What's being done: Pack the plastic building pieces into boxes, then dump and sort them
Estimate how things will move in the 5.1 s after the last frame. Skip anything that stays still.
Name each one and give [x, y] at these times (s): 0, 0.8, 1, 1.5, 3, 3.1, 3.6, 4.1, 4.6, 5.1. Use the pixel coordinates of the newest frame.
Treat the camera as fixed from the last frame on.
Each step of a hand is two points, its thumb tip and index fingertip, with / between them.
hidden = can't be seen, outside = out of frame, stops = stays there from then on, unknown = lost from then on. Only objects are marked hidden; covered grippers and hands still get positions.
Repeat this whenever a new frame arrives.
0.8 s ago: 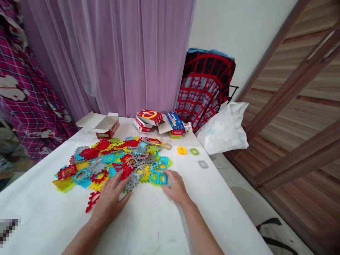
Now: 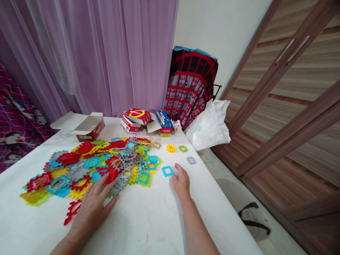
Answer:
blue square frame piece: [167, 171] [177, 164] [178, 164] [178, 161] [172, 161] [169, 160] [161, 154] stops
right hand: [175, 177]/[174, 164] [176, 168]/[181, 160] [178, 169]/[182, 162] [179, 165]/[183, 159] [173, 166]/[177, 157] [170, 165]/[174, 157] [161, 158]/[167, 151] [164, 156]/[164, 153] [166, 159]/[161, 157] [156, 163]/[152, 161]

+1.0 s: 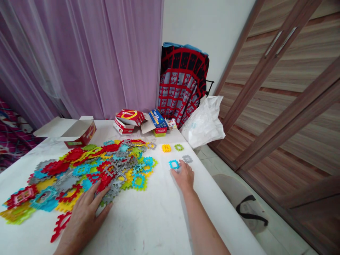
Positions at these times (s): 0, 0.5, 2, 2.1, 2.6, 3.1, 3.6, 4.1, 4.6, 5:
blue square frame piece: [174, 164] [174, 161] [168, 162] [165, 161] [157, 155] stops
blue square frame piece: [139, 182] [139, 182] [139, 182] [139, 182] [139, 182] [139, 182] [139, 182] [139, 182] [139, 182] [132, 193]
right hand: [174, 169]/[178, 161] [175, 165]/[179, 158] [169, 167]/[172, 158] [166, 166]/[170, 157] [157, 159]/[162, 152] [159, 157]/[160, 154] [161, 160]/[157, 158] [152, 165]/[147, 163] [150, 173]/[146, 168] [141, 185]/[138, 175]

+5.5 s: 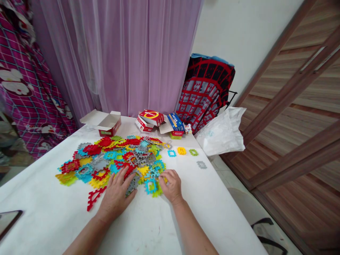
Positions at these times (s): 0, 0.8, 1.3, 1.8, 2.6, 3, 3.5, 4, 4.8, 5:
blue square frame piece: [151, 186] [171, 171] [175, 170] [175, 163] [172, 152] stops
right hand: [161, 177]/[159, 177] [171, 175]/[168, 169] [175, 175]/[179, 170] [175, 168]/[180, 163] [172, 156]/[176, 153] stops

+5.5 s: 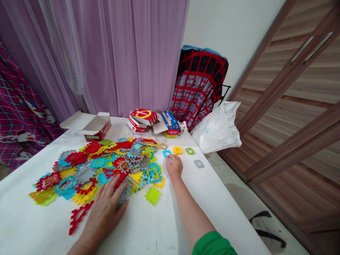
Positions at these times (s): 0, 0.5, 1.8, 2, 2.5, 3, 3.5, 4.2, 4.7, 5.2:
blue square window piece: hidden [155, 169] [175, 177] [175, 176] [179, 173] [178, 172] [169, 155] stops
right hand: [169, 159]/[167, 157] [158, 167]/[155, 161] [177, 180]/[177, 174] [176, 181]/[177, 172] [182, 180]/[184, 170] [180, 178]/[183, 171] [169, 159]/[176, 153] [168, 156]/[174, 151] stops

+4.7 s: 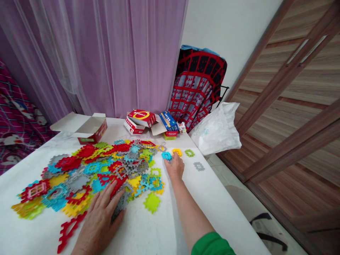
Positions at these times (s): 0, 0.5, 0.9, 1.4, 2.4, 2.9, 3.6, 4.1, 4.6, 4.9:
blue square frame piece: [155, 183] [155, 183] [155, 183] [155, 183] [155, 183] [156, 179] [164, 181] [166, 183] [176, 179] [175, 179]
left hand: [118, 207]/[124, 191] [118, 207]/[124, 191] [118, 207]/[124, 191] [119, 206]/[124, 191] [118, 215]/[121, 197] [119, 215]/[121, 198] [113, 216]/[118, 199] [110, 193]/[113, 180] stops
right hand: [167, 159]/[173, 153] [167, 159]/[173, 153] [166, 160]/[173, 153] [168, 157]/[174, 154] [153, 190]/[159, 178] [156, 186]/[161, 176] [181, 182]/[175, 171] [163, 190]/[168, 182] [183, 187]/[177, 173] [177, 185]/[181, 175]

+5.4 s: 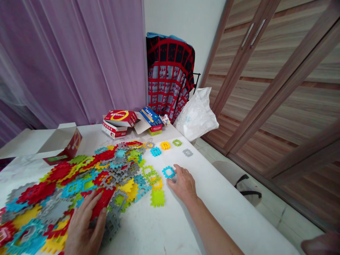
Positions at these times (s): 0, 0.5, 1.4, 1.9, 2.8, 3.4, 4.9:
blue square frame piece: [169, 172] [169, 171] [167, 173] [166, 161] [156, 151] stops
right hand: [171, 179]/[173, 167] [170, 177]/[173, 165] [174, 179]/[170, 165] [168, 167]/[171, 157] [157, 154]/[162, 145] [157, 155]/[162, 146] [155, 156]/[162, 146]

